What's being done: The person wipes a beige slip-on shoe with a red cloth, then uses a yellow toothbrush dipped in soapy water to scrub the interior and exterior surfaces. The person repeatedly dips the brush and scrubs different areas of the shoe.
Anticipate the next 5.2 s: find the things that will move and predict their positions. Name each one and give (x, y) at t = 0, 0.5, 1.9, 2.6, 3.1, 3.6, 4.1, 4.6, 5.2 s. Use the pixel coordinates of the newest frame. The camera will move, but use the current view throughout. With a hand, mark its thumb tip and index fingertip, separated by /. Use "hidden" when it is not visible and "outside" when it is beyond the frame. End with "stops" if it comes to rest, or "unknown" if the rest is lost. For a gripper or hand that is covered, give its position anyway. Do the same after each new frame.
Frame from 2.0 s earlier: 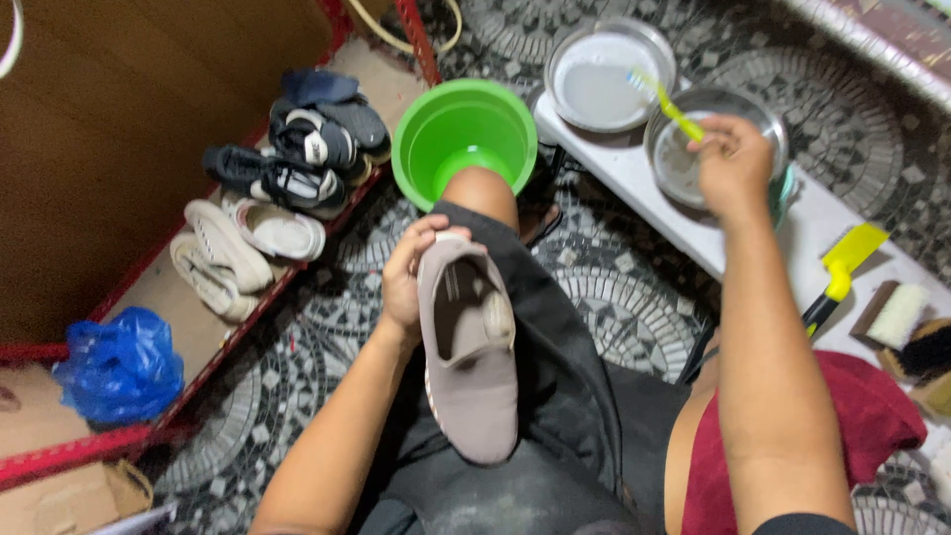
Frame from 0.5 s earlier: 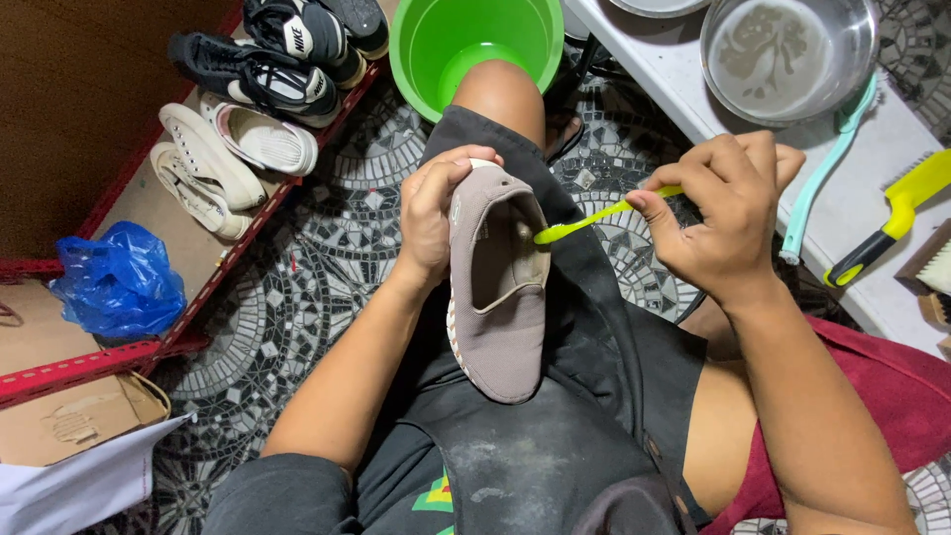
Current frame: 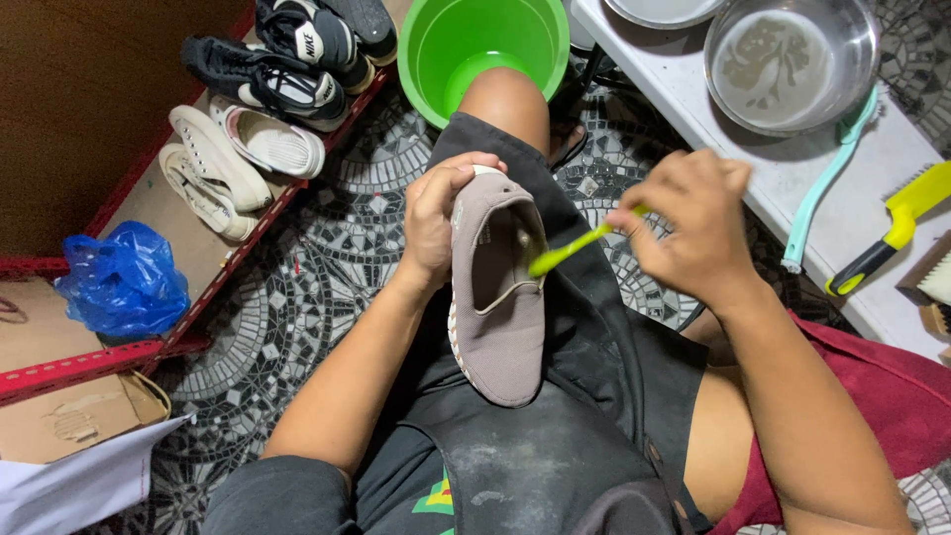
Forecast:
yellow toothbrush: (594, 235) (594, 244) (590, 245) (585, 244) (594, 222) (592, 246) (592, 272) (616, 224) (607, 219)
right hand: (610, 215)/(629, 218) (616, 207)/(633, 210) (605, 225)/(628, 229) (592, 229)/(617, 233) (603, 214)/(633, 217) (601, 251)/(630, 267) (604, 264)/(635, 276) (622, 212)/(653, 221) (607, 213)/(636, 221)

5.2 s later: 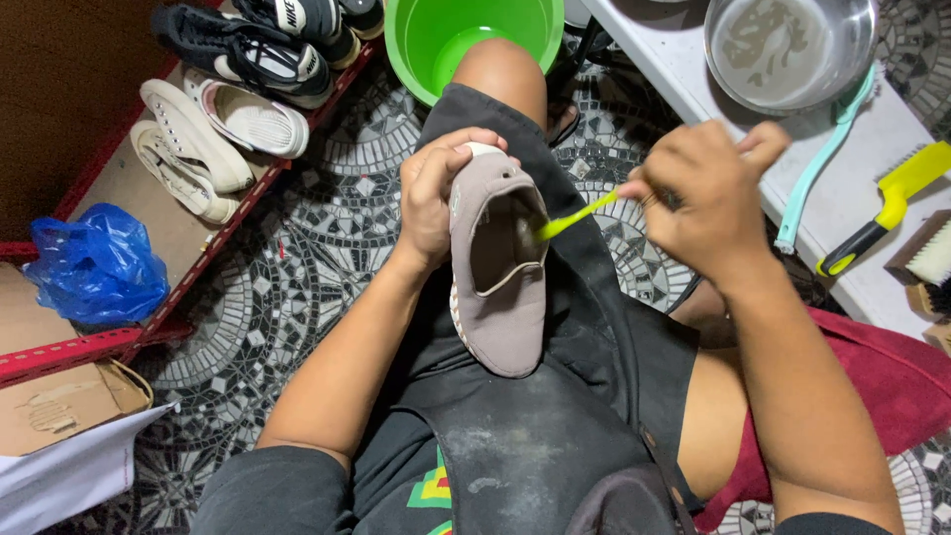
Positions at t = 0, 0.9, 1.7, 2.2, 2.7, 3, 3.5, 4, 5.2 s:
beige slip-on shoe: (498, 265) (498, 267) (507, 262) (504, 261) (503, 262) (502, 263) (496, 268) (488, 271) (562, 329)
yellow toothbrush: (606, 199) (562, 250) (566, 263) (617, 213) (604, 213) (586, 237) (947, 100) (862, 114) (900, 187)
red cloth: (889, 377) (889, 377) (889, 377) (889, 377) (889, 377) (889, 377) (889, 377) (889, 377) outside
left hand: (467, 150)/(495, 138) (478, 149)/(508, 147) (489, 148)/(517, 148) (482, 148)/(511, 149) (475, 151)/(508, 148) (475, 148)/(511, 142) (450, 151)/(489, 144) (436, 149)/(478, 129) (554, 227)/(604, 258)
right hand: (607, 193)/(636, 201) (574, 227)/(586, 227) (592, 271)/(574, 256) (617, 217)/(629, 216) (606, 206)/(637, 213) (601, 218)/(624, 218) (924, 136)/(919, 129) (845, 162)/(848, 150) (811, 534)/(835, 518)

